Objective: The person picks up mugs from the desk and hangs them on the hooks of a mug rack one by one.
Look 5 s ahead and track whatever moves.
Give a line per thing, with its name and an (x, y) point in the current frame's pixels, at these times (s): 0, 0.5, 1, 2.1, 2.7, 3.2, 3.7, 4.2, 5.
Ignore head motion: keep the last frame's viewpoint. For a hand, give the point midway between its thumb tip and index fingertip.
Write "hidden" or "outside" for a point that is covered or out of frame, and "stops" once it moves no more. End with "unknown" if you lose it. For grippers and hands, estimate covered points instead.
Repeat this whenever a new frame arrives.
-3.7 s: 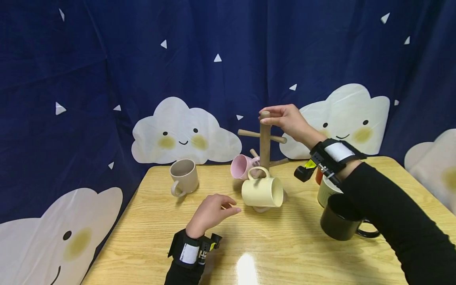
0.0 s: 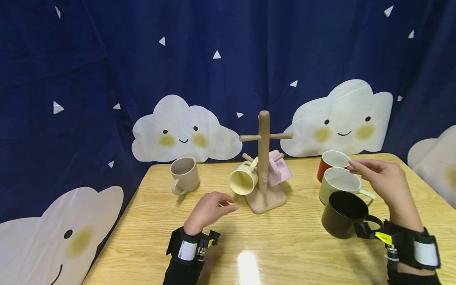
beige mug: (185, 175) (185, 175) (185, 175) (185, 175) (184, 175) (186, 170) (203, 174) (247, 190) (279, 215)
left hand: (239, 205) (238, 204) (239, 204) (178, 184) (177, 185) (172, 178) (185, 178) (222, 188) (251, 207)
right hand: (351, 162) (356, 168) (311, 195) (309, 201) (307, 203) (308, 203) (309, 202) (310, 200) (296, 196)

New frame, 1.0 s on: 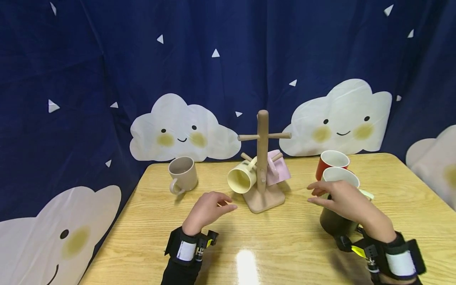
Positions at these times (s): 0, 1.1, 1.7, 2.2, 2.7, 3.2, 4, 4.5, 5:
beige mug: (183, 174) (183, 174) (182, 175) (184, 170) (201, 174) (245, 190) (277, 215) (276, 211) (287, 201)
left hand: (237, 204) (177, 183) (175, 185) (170, 177) (183, 178) (220, 188) (250, 207) (251, 201) (231, 196)
right hand: (309, 195) (308, 201) (306, 203) (307, 203) (308, 202) (309, 200) (295, 197) (276, 195) (289, 185)

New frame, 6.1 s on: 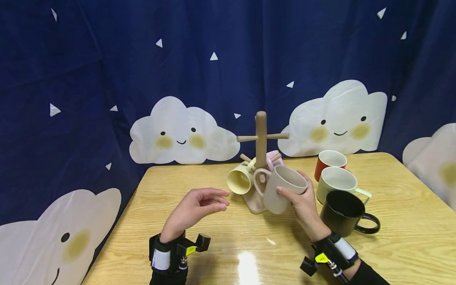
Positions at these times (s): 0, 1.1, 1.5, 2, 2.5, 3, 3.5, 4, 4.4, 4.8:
beige mug: (283, 189) (275, 193) stops
left hand: (229, 200) (234, 203) stops
right hand: (290, 180) (286, 190) (287, 190) (289, 186) (299, 175) (326, 185) (370, 216) unknown

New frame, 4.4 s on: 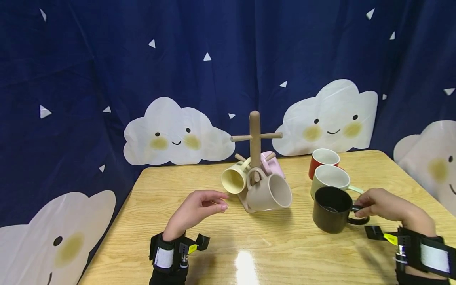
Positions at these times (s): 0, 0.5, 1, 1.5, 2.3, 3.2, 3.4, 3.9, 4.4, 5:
black mug: (332, 209) (330, 198) (340, 191) (279, 203) (250, 222) (249, 211) (249, 211) (240, 206) (224, 194) (220, 188)
left hand: (230, 203) (229, 202) (231, 203) (233, 202) (227, 186) (257, 200) (258, 200) (247, 195) (228, 184) (221, 180)
right hand: (357, 215) (356, 202) (368, 195) (307, 200) (275, 212) (275, 204) (275, 205) (293, 190) (323, 177) (320, 181)

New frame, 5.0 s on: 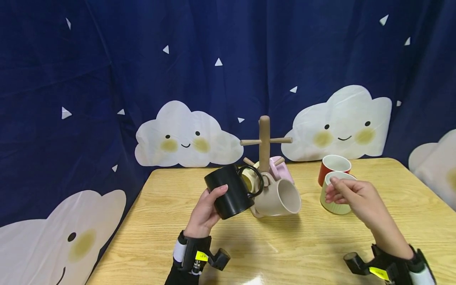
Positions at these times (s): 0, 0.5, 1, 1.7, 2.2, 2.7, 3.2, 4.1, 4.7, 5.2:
black mug: (229, 191) (224, 165) (230, 160) (240, 162) (247, 163) stops
left hand: (230, 183) (225, 156) (230, 150) (238, 152) (241, 156) (239, 159) (214, 169) (214, 185) (222, 199) (225, 202)
right hand: (330, 187) (330, 186) (327, 186) (324, 188) (324, 188) (322, 189) (329, 185) (328, 189) (316, 171) (266, 119)

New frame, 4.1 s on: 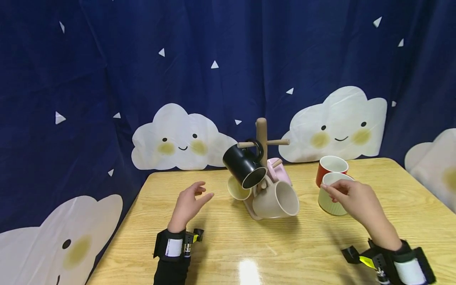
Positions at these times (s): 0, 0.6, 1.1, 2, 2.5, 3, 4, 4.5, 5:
beige mug: (275, 200) (275, 200) (275, 200) (275, 201) (268, 204) (257, 204) stops
black mug: (244, 165) (244, 165) (244, 165) (244, 165) (247, 160) (250, 155) stops
left hand: (212, 188) (220, 202) (223, 204) (227, 205) (228, 205) stops
right hand: (326, 190) (313, 172) (264, 121) (260, 125) (265, 123) (266, 124) (324, 134) (373, 191) (367, 203)

